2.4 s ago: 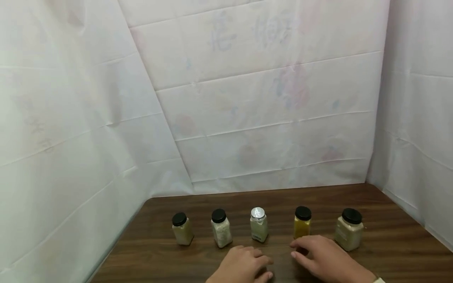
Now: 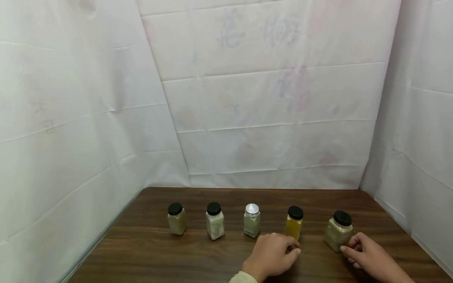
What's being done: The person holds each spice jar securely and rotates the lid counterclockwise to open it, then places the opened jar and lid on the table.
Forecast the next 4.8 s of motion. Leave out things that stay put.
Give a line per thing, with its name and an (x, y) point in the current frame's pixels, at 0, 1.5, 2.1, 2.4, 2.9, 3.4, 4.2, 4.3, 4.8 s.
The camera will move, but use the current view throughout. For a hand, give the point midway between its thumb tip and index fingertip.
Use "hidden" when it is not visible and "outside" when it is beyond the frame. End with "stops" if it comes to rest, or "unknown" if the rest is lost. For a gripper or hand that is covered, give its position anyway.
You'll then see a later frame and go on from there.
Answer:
left hand: (297, 252) (319, 251) (322, 240) (325, 232) (331, 220) (332, 214) (336, 212) stops
right hand: (341, 249) (343, 239) (343, 237) stops

